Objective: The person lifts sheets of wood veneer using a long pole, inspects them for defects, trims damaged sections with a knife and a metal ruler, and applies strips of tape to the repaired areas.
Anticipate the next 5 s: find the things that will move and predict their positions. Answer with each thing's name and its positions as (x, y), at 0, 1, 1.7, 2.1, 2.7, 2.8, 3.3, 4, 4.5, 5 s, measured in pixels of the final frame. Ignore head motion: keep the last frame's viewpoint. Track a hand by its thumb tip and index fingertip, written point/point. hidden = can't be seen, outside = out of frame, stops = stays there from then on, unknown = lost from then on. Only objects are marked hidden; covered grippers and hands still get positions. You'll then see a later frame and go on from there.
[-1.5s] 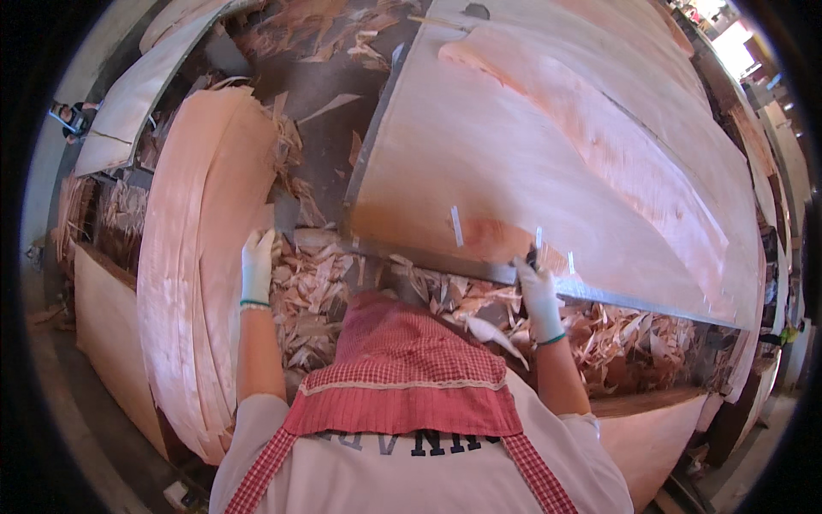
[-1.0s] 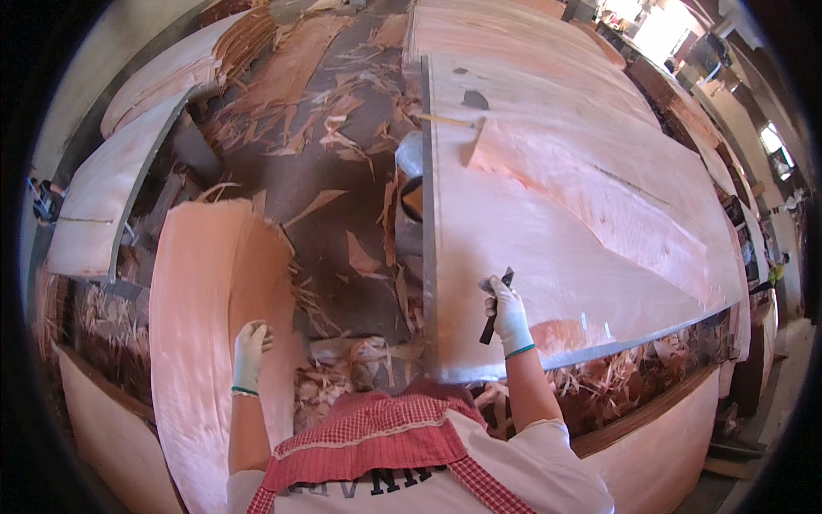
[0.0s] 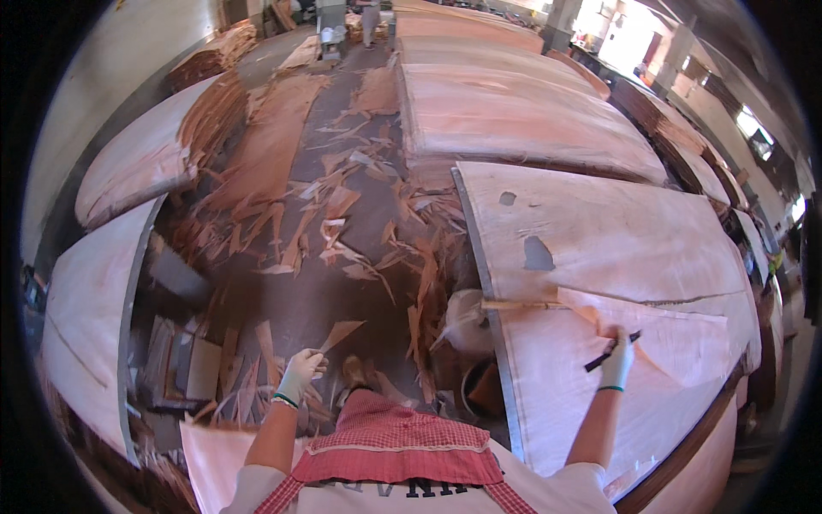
black utility knife: (611, 352) hidden hidden (752, 77) (607, 187) (561, 226) (502, 255) (483, 275) (466, 293) (476, 292)
long pinkish veneer sheet: (655, 337) (621, 433) (441, 342) (733, 252) (618, 319) (620, 312) (578, 287) (557, 289) (556, 257) (561, 252)
left hand: (320, 353)/(324, 353) (560, 311)/(607, 282) (409, 243)/(406, 260) (490, 122)/(478, 130) (647, 173)/(646, 182) (649, 180)/(647, 187) (576, 193)/(572, 202) (469, 237)/(467, 244) (487, 194)/(486, 199) (497, 194)/(494, 198)
right hand: (620, 328)/(616, 333) (672, 482)/(672, 485) unknown

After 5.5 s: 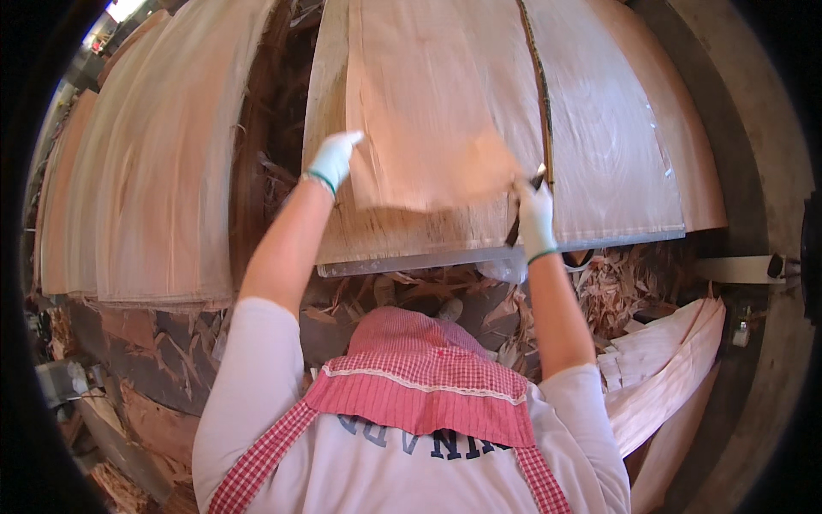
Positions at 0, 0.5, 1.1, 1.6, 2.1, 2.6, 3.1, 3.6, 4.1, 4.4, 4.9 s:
black utility knife: (527, 203) (546, 220) (532, 239) (532, 241) (532, 242) (536, 240) (410, 236) (409, 239) (412, 242) (409, 142) (380, 174)
long pinkish veneer sheet: (417, 84) (439, 95) (439, 110) (439, 130) (442, 135) (437, 128) (439, 111) (442, 113) (433, 100) (428, 94) (439, 106)
left hand: (359, 131)/(363, 136) (376, 133)/(375, 136) (374, 170)/(366, 171) (375, 172)/(362, 159) (399, 207)/(393, 174) (400, 217)/(400, 184) (413, 175)/(418, 150) (411, 112)/(406, 88) (411, 91)/(419, 80) (409, 91)/(417, 74) (417, 96)/(419, 76)
right hand: (520, 178)/(519, 179) (544, 189)/(541, 194) (522, 232)/(523, 236) (521, 234)/(524, 237) (522, 235)/(526, 238) (519, 233)/(519, 233) (399, 231)/(409, 235) (396, 235)/(407, 239) (410, 236)/(411, 239) (409, 134)/(417, 142) (376, 171)/(384, 181)

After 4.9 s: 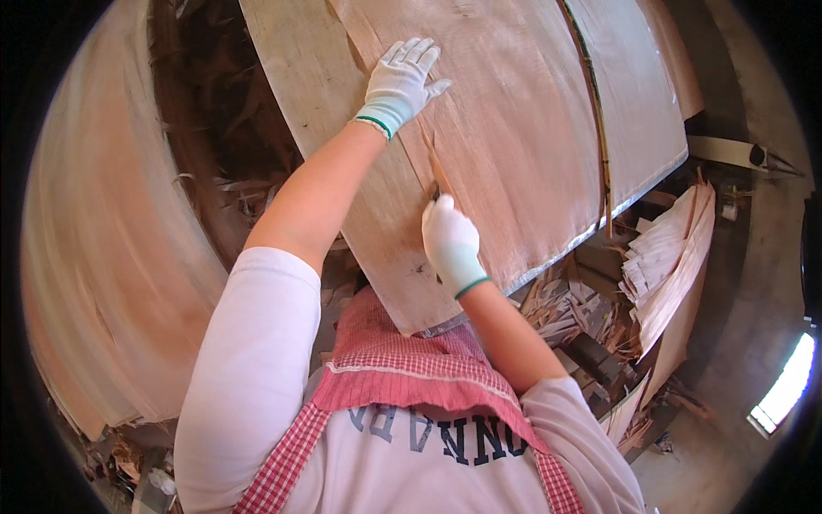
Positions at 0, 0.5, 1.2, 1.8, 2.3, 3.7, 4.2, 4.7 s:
black utility knife: (435, 199) (481, 321) (469, 57) (558, 137) (576, 234) (588, 134) (598, 123) (690, 76)
long pinkish veneer sheet: (482, 90) (487, 97) (455, 56) (475, 84) (479, 87) (472, 66) (472, 9) outside
left hand: (446, 77)/(438, 45) (445, 79)/(443, 50) (445, 82)/(437, 20) (430, 77)/(431, 28) (425, 75)/(429, 28) (453, 107)/(448, 88) (447, 108)/(444, 87) (455, 105)/(451, 85)
right hand: (432, 199)/(443, 206) (477, 333)/(485, 331) (476, 63)/(486, 64) (561, 145)/(570, 146) (572, 241)/(578, 240) (575, 143)/(582, 149) (588, 132)/(586, 134) (677, 72)/(651, 50)

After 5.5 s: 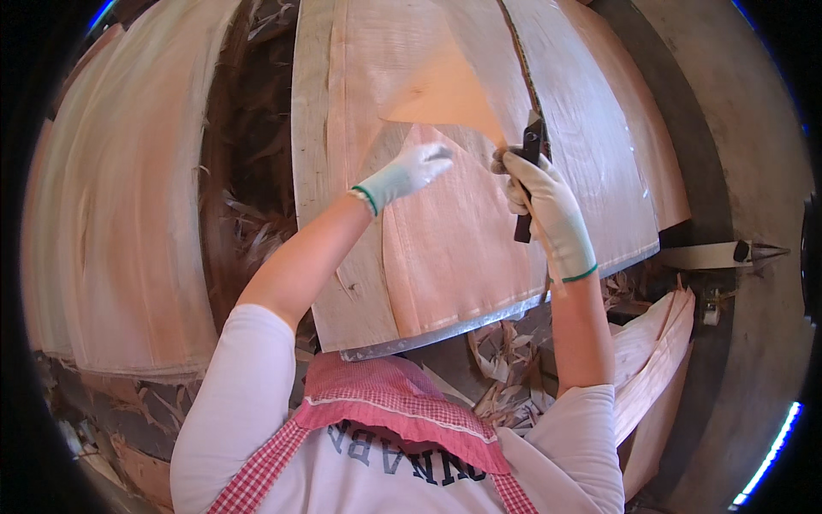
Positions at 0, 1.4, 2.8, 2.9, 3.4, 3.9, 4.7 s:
black utility knife: (529, 167) (421, 239) (528, 220) (529, 219) (549, 254) (523, 201) (510, 202)
long pinkish veneer sheet: (405, 71) (399, 78) (423, 98) (424, 95) (417, 94) stops
left hand: (448, 168)/(452, 154) (351, 142)/(354, 139) (503, 215)/(511, 205) (499, 217)/(508, 207) (502, 204)/(508, 203) (498, 191)/(508, 188) (487, 204)/(491, 197)
right hand: (512, 155)/(502, 157) (415, 247)/(413, 239) (512, 221)/(512, 224) (516, 219)/(515, 225) (550, 237)/(540, 244) (508, 200)/(512, 198) (501, 209)/(511, 211)

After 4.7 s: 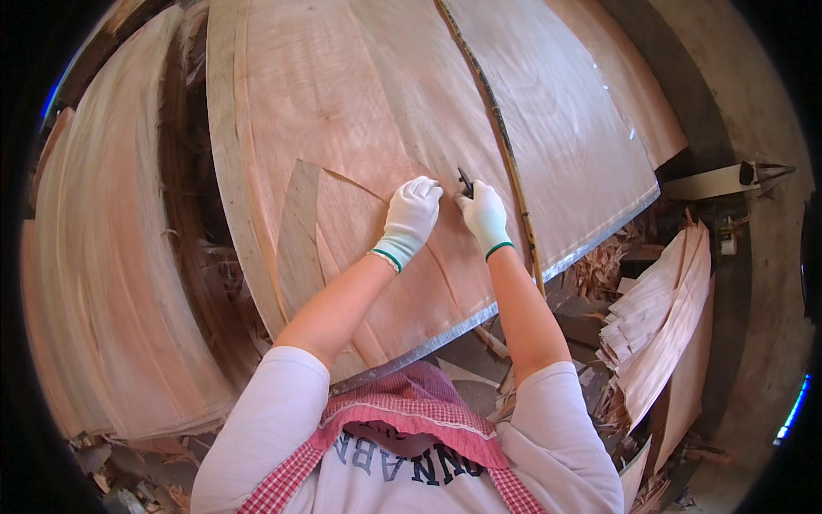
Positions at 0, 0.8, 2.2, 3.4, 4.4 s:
black utility knife: (467, 188) (497, 187) (500, 199) (500, 199) (428, 123)
left hand: (437, 200)/(439, 190) (435, 199)/(438, 191) (438, 203)/(457, 183) (436, 205)/(455, 187) (251, 215)/(221, 208)
right hand: (458, 198)/(472, 196) (481, 196)/(484, 197) (490, 187)/(484, 193) (492, 201)/(491, 203) (412, 134)/(426, 134)

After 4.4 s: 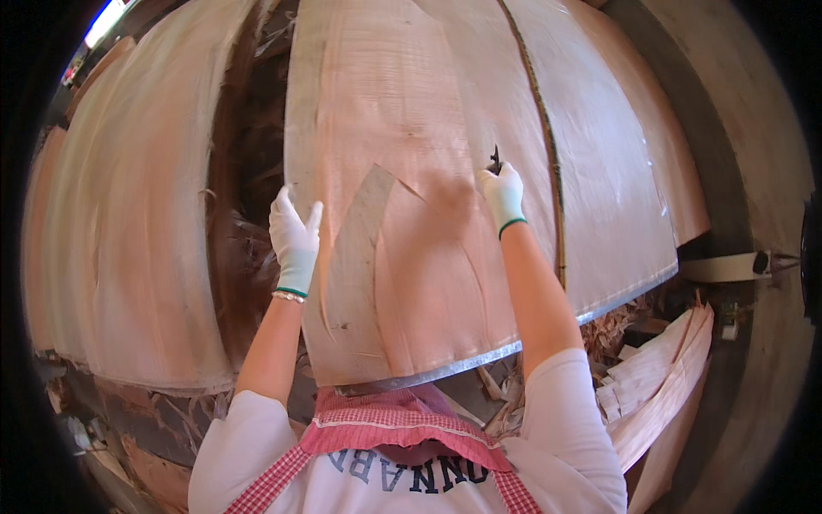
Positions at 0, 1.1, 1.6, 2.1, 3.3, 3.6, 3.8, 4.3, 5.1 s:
black utility knife: (496, 164) (503, 159) (446, 134) (519, 67) outside outside outside (656, 484) (660, 375)
long pinkish veneer sheet: (392, 109) (387, 83) (380, 66) (434, 49) (733, 463) (744, 455) (724, 451) (723, 385) (723, 385)
left hand: (318, 203)/(288, 186) (346, 135)/(348, 123) (362, 108)/(362, 92) (381, 136)/(389, 114) (710, 379)/(716, 376) (681, 432)/(682, 431) (650, 427)/(643, 427) (608, 377)/(606, 379) (524, 335)/(519, 331)
right hand: (480, 171)/(491, 174) (488, 159)/(500, 167) (425, 106)/(424, 120) (502, 83)/(506, 80) outside outside outside (657, 479)/(654, 476) (658, 360)/(652, 360)

